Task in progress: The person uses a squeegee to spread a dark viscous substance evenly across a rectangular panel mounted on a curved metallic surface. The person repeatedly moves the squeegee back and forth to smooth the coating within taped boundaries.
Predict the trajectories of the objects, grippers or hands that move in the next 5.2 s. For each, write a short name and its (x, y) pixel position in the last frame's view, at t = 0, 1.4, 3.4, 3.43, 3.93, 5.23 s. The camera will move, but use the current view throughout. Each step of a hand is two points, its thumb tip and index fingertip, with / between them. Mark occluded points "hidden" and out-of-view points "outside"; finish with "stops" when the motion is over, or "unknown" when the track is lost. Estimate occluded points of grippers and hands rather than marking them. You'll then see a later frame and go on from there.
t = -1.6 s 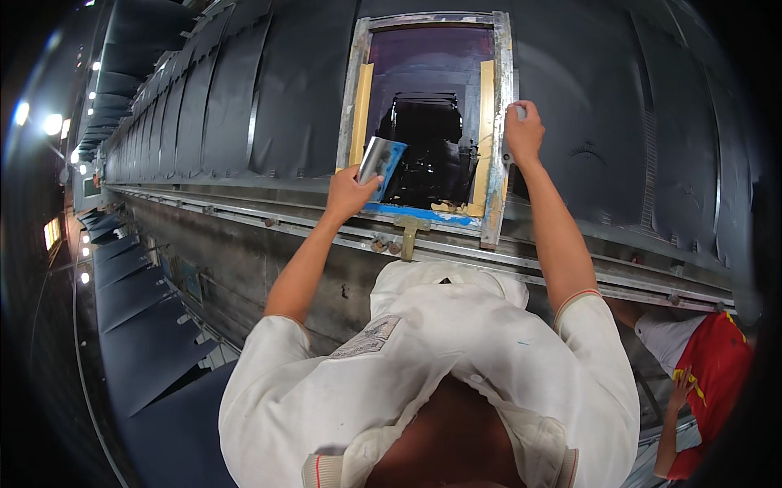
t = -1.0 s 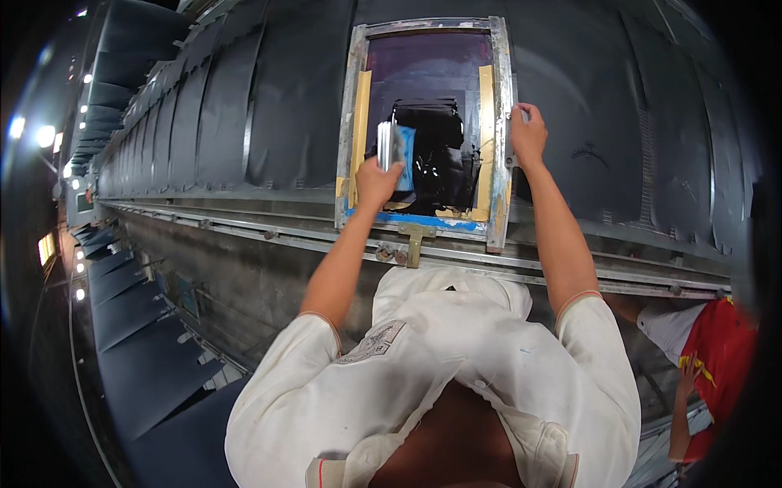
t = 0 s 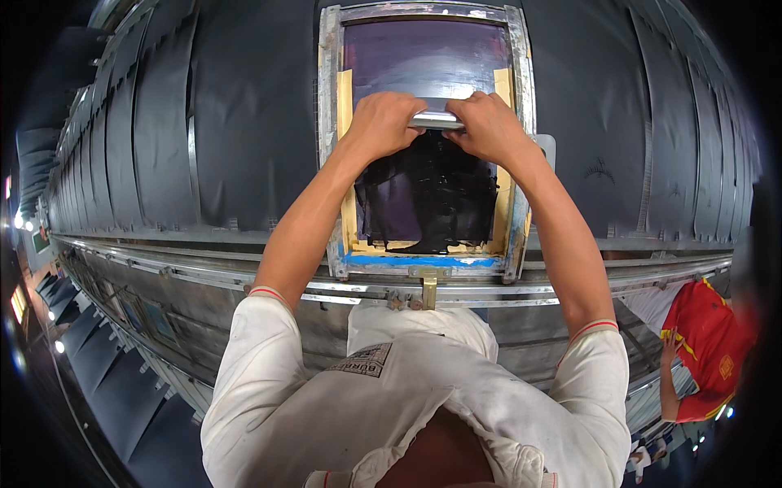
metal squeegee with blue blade: (435, 121) (439, 170) (280, 214) (279, 212) (263, 134) (286, 206)
metal-framed purple printing screen: (426, 139) (426, 139) (291, 138) (290, 137) (269, 156) (269, 156)
left hand: (419, 126)/(419, 114) (419, 176)/(423, 168) (272, 218)/(270, 208) (271, 218)/(269, 209) (256, 145)/(252, 139) (274, 211)/(271, 208)
right hand: (450, 130)/(453, 110) (456, 179)/(451, 166) (374, 115)/(380, 114) (373, 114)/(379, 112) (268, 146)/(280, 131) (298, 211)/(296, 198)

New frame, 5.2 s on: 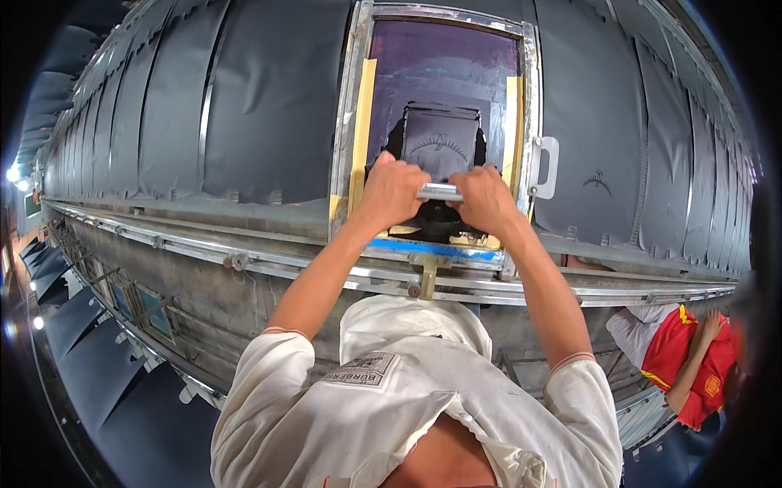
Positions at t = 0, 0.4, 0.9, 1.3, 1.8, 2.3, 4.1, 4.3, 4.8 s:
metal squeegee with blue blade: (439, 193) (439, 137) (437, 213) (386, 195) (406, 154) (422, 86) (419, 148) (426, 93) (412, 177)
metal-framed purple printing screen: (439, 132) (438, 138) (442, 134) (392, 124) (417, 124) stops
left hand: (418, 196)/(420, 191) (426, 144)/(421, 136) (414, 220)/(435, 208) (367, 205)/(378, 187) (396, 162)/(394, 153) (408, 95)/(405, 90) (401, 150)/(398, 144) (409, 102)/(407, 95) (394, 177)/(395, 168)
right hand: (453, 201)/(454, 186) (549, 140)/(557, 136) (559, 132)/(554, 133) (504, 114)/(500, 116) (527, 122)/(525, 121) (435, 95)/(443, 86) (432, 159)/(439, 150) (436, 106)/(445, 100) (423, 182)/(427, 170)

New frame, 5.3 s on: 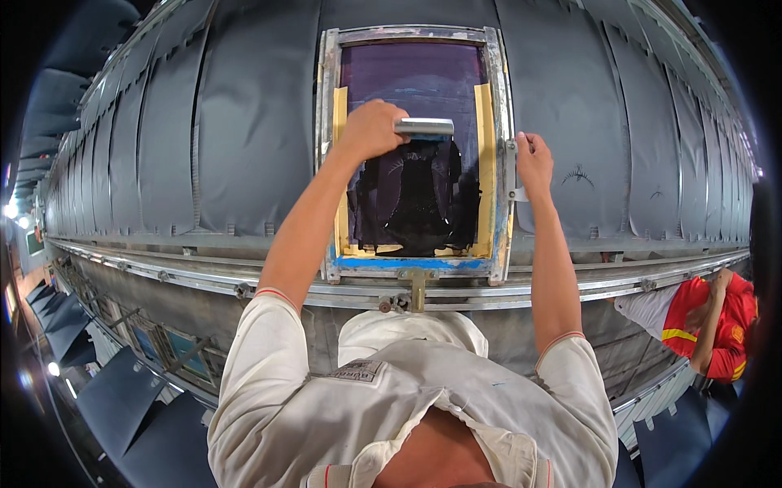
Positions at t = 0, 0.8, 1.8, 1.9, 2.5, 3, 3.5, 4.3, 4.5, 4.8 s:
metal squeegee with blue blade: (418, 127) (367, 200) (404, 222) (401, 211) (405, 112) (412, 195) (408, 116) (408, 122) (412, 194) (401, 215)
metal-framed purple printing screen: (413, 152) (378, 140) (402, 144) (403, 144) (399, 140) (399, 140) (399, 140) (405, 145) (416, 138) (417, 137)
left hand: (406, 139)/(404, 130) (360, 208)/(360, 195) (415, 227)/(390, 205) (412, 207)/(386, 190) (392, 127)/(386, 113) (396, 194)/(392, 188) (398, 128)/(390, 119) (397, 135)/(398, 125) (393, 202)/(404, 188) (382, 220)/(390, 199)
right hand: (520, 134)/(523, 138) (477, 108)/(479, 113) (510, 123)/(512, 126) (509, 121)/(511, 126) (428, 118)/(435, 101) (428, 195)/(429, 185) (425, 128)/(428, 119) (512, 130)/(516, 136) (525, 121)/(525, 128) (518, 124)/(517, 127)

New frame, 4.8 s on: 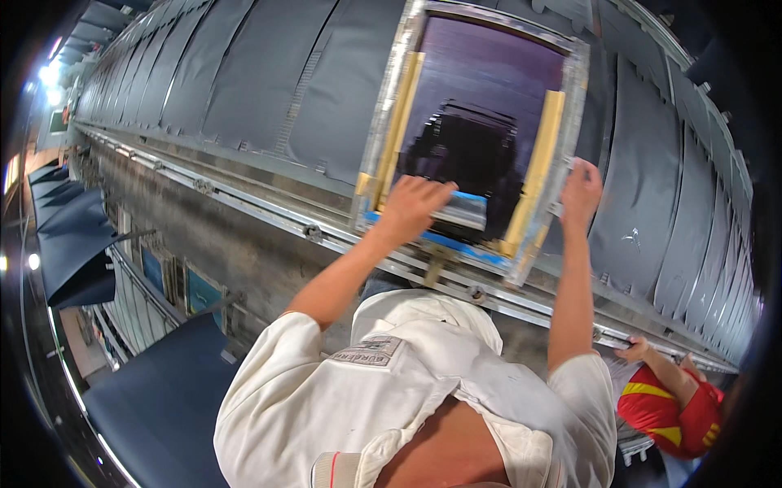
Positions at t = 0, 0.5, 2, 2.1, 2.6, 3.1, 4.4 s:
metal squeegee with blue blade: (453, 207) (440, 197) (444, 102) (439, 110) (419, 222) (507, 164) (489, 139)
metal-framed purple printing screen: (473, 134) (443, 134) (447, 139) (447, 139) (447, 139) (464, 145) (454, 135)
left hand: (433, 207)/(448, 191) (431, 204)/(432, 194) (428, 112)/(424, 103) (425, 120)/(421, 110) (403, 225)/(400, 217) (487, 169)/(499, 156) (473, 147)/(474, 135)
right hand: (576, 158)/(573, 159) (545, 162)/(545, 163) (452, 119)/(455, 111) (448, 126)/(451, 119) (463, 200)/(481, 182) (584, 179)/(581, 180) (536, 142)/(540, 139)

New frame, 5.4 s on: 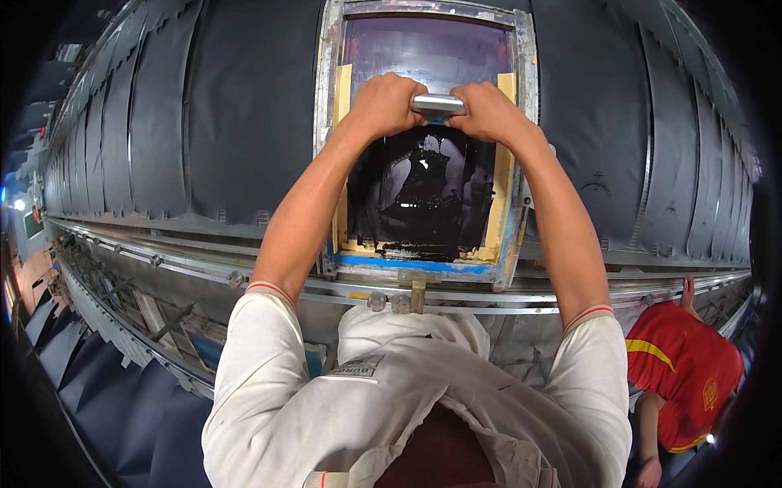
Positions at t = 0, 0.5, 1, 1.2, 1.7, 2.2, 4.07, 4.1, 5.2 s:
metal squeegee with blue blade: (436, 105) (427, 238) (504, 189) (510, 244) (374, 283) (451, 285) (475, 293) (475, 295) (419, 296)
metal-framed purple printing screen: (424, 139) (424, 139) (453, 167) (463, 155) (392, 146) (443, 167) (481, 230) (481, 230) (435, 206)
left hand: (421, 120)/(420, 107) (411, 235)/(408, 229) (484, 204)/(488, 181) (479, 257)/(507, 244) (355, 285)/(364, 273) (438, 291)/(437, 284) (461, 291)/(460, 288) (459, 294)/(458, 291) (398, 302)/(411, 293)
right hand: (450, 124)/(454, 113) (440, 240)/(441, 223) (589, 198)/(589, 197) (613, 195)/(610, 195) (522, 176)/(522, 174) (573, 199)/(571, 196) (490, 293)/(495, 278) (488, 298)/(495, 280) (568, 197)/(565, 191)

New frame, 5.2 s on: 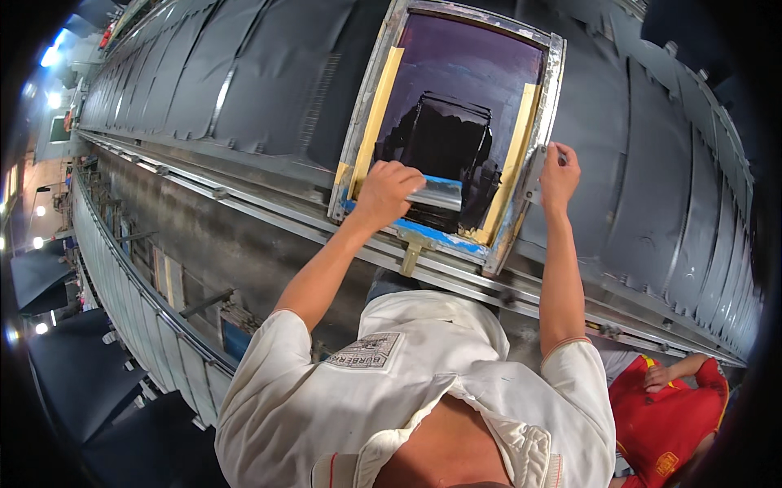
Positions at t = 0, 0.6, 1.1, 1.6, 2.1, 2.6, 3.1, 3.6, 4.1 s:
metal squeegee with blue blade: (428, 192) (446, 215) (487, 115) (475, 191) (496, 108) (480, 169) (473, 174) (433, 188) (468, 152)
metal-framed purple printing screen: (451, 131) (472, 129) (490, 122) (490, 122) (490, 122) (490, 122) (483, 132) (453, 122) (471, 124)
left hand: (408, 197)/(422, 184) (420, 218)/(441, 207) (467, 122)/(466, 114) (458, 189)/(463, 180) (483, 116)/(476, 107) (462, 168)/(466, 162) (446, 178)/(469, 167) (410, 187)/(425, 175) (455, 156)/(455, 147)
right hand: (553, 144)/(551, 145) (569, 147)/(568, 149) (517, 119)/(526, 113) (491, 199)/(493, 187) (507, 127)/(510, 118) (514, 165)/(528, 149) (581, 152)/(578, 157) (552, 137)/(549, 143) (561, 145)/(566, 150)

